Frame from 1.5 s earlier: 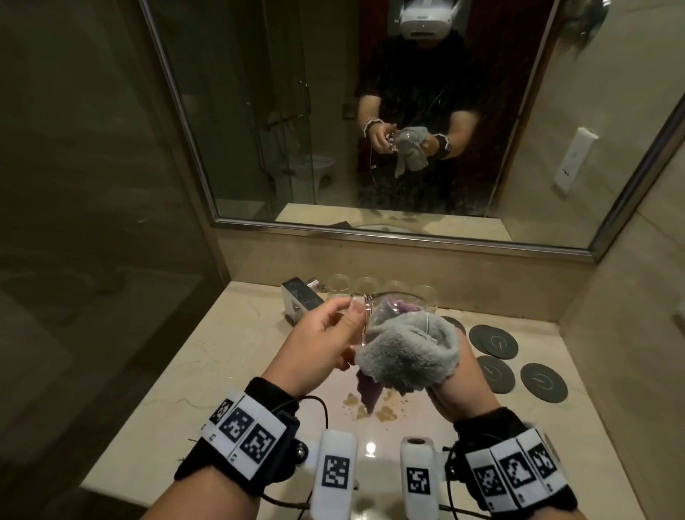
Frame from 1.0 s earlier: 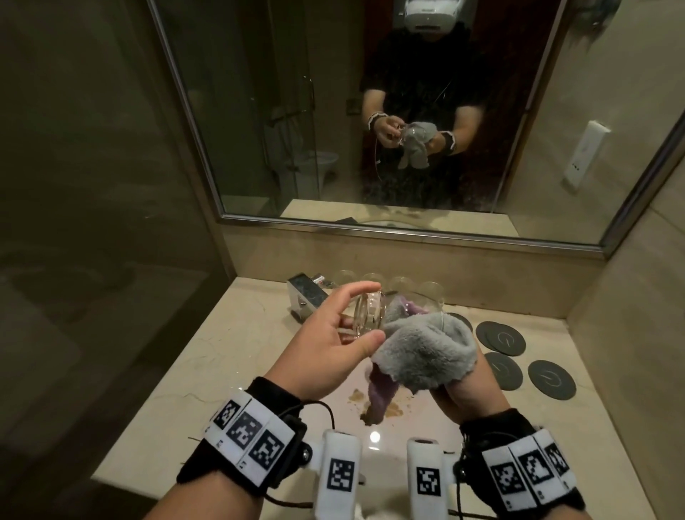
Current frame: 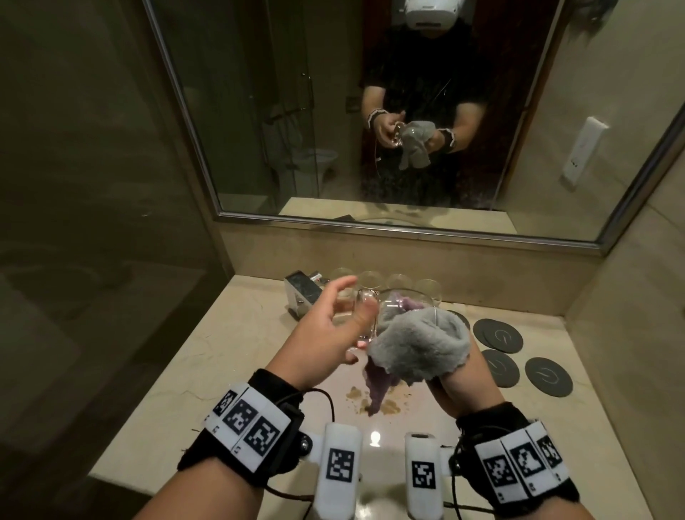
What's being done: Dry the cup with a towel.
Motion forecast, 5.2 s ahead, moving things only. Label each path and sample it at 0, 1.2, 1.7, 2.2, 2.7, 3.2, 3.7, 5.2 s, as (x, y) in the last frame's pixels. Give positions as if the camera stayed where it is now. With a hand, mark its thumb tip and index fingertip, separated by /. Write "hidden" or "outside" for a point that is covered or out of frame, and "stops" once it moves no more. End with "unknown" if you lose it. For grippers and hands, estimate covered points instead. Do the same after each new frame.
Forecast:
grey and purple towel: (415, 346) (415, 350) (410, 354) (411, 344) (413, 342) (410, 345) (417, 346) (429, 348)
left hand: (378, 304)/(370, 281) (380, 327)/(374, 290) (378, 312)/(368, 293) (376, 299)/(366, 284) (379, 316)/(369, 282) (367, 294)/(368, 290) (382, 325)/(372, 280) (395, 332)/(388, 286)
right hand: (404, 330)/(396, 313) (407, 337)/(393, 323) (398, 336)/(392, 326) (397, 321)/(396, 309) (399, 320)/(400, 312) (399, 329)/(397, 313) (409, 333)/(398, 315) (425, 350)/(413, 319)

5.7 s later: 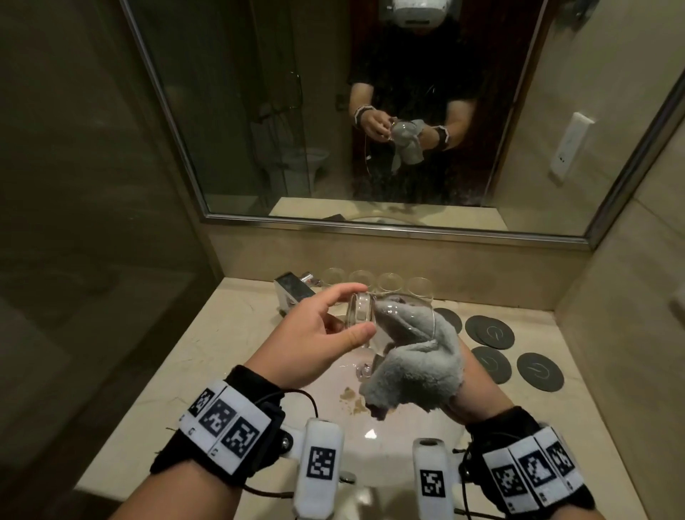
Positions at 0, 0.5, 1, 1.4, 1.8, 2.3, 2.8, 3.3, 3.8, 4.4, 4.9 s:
grey and purple towel: (415, 362) (413, 360) (423, 357) (449, 336) (422, 348) (413, 342) (414, 342) (420, 345) (419, 347) stops
left hand: (374, 327)/(369, 287) (370, 317)/(371, 295) (370, 312)/(373, 291) (361, 305)/(357, 279) (380, 315)/(374, 301) (382, 337)/(381, 301) (379, 303)/(375, 298) (393, 333)/(381, 280) (378, 314)/(375, 295) (383, 315)/(372, 291) (380, 327)/(368, 288)
right hand: (392, 350)/(377, 316) (402, 339)/(400, 317) (400, 325)/(399, 319) (395, 358)/(394, 308) (401, 335)/(404, 302) (419, 334)/(391, 307) (423, 338)/(398, 317) (406, 330)/(402, 311) (414, 324)/(405, 309) (413, 313)/(398, 309) (407, 325)/(394, 329)

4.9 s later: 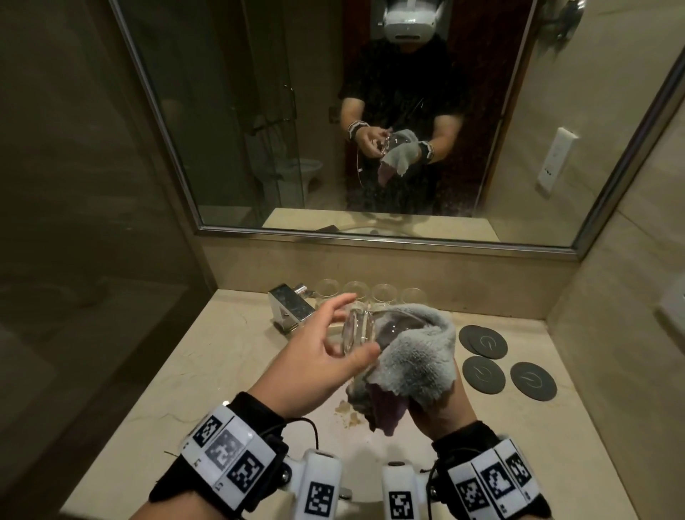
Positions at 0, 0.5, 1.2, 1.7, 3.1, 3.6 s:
clear glass cup: (383, 332) (380, 336) (383, 333) (381, 338) (383, 335) (403, 350)
grey and purple towel: (409, 362) (406, 368) (409, 365) (409, 368) (414, 363) (401, 383)
left hand: (375, 342)/(363, 301) (377, 352)/(376, 309) (385, 345)/(369, 298) (379, 339)/(375, 310) (389, 336)/(381, 304) (361, 320)/(359, 346)
right hand: (401, 339)/(388, 342) (398, 340)/(387, 333) (391, 342)/(396, 325) (372, 361)/(380, 340) (392, 347)/(392, 340) (446, 343)/(416, 335)

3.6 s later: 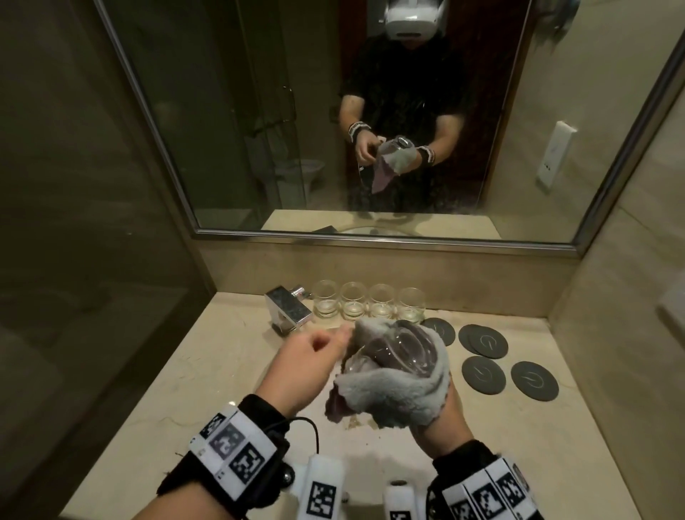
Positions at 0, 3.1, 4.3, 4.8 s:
clear glass cup: (394, 352) (377, 343) (371, 350) (374, 351)
grey and purple towel: (392, 386) (407, 371) hidden (413, 371)
left hand: (349, 322)/(348, 349) (362, 333)/(361, 310) (369, 334)/(368, 328) (384, 377)/(383, 319)
right hand: (438, 344)/(408, 336) (393, 346)/(410, 328) unknown

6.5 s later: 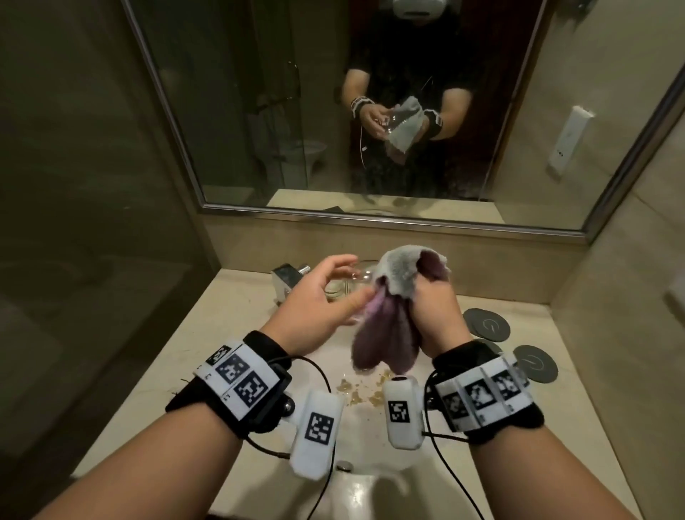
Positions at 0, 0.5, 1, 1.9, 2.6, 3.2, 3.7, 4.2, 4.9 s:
clear glass cup: (355, 284) (318, 267) (305, 269) (263, 280) (268, 279) (329, 293) (422, 290) (448, 294) (444, 296)
grey and purple towel: (396, 302) (378, 310) (366, 296) (332, 301) (392, 322) (345, 321) (382, 325) (380, 331) (375, 338)
left hand: (374, 287)/(363, 258) (345, 281)/(345, 248) (324, 255)/(339, 268) (305, 273)/(321, 280) (272, 291)/(327, 302) (327, 297)/(352, 304) (384, 284)/(393, 304) (374, 289)/(379, 308) (363, 305)/(370, 317)
right hand: (394, 268)/(386, 267) (376, 272)/(364, 270) (375, 277)/(363, 263) (340, 293)/(318, 272) (382, 316)/(372, 309) (398, 312)/(400, 294) (443, 287)/(457, 280) (442, 291)/(462, 280) (436, 295)/(451, 282)

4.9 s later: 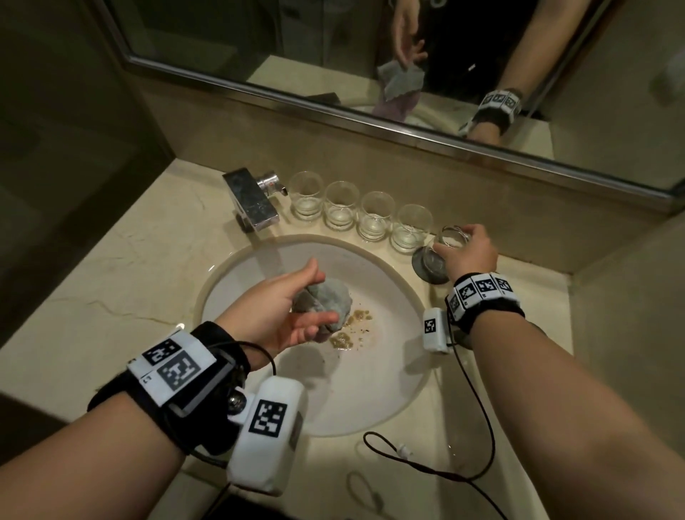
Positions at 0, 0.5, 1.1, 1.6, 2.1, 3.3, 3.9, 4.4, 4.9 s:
grey and purple towel: (325, 305) (317, 305) (303, 300) (305, 295) (300, 287) (324, 298) (415, 301) (414, 296) (420, 299)
clear glass cup: (411, 229) (411, 229) (410, 223) (419, 203) (403, 196) (349, 265) (423, 270) (420, 271) (426, 276)
round dark grey coaster: (491, 288) (491, 288) (491, 288) (491, 288) (491, 288) (491, 288) (493, 288) (509, 289) (534, 295)
left hand: (316, 258)/(328, 273) (308, 262)/(320, 277) (292, 261)/(308, 273) (294, 259)/(309, 271) (293, 243)/(308, 257) (357, 273)/(339, 258) (422, 267)/(404, 268) (423, 263)/(404, 266) (425, 271)/(411, 270)
right hand: (434, 243)/(458, 230) (425, 245)/(451, 234) (408, 245)/(404, 236) (421, 224)/(411, 217) (390, 212)/(391, 213) (377, 266)/(372, 271) (482, 288)/(510, 288) (465, 295)/(498, 268) (512, 298)/(545, 285)

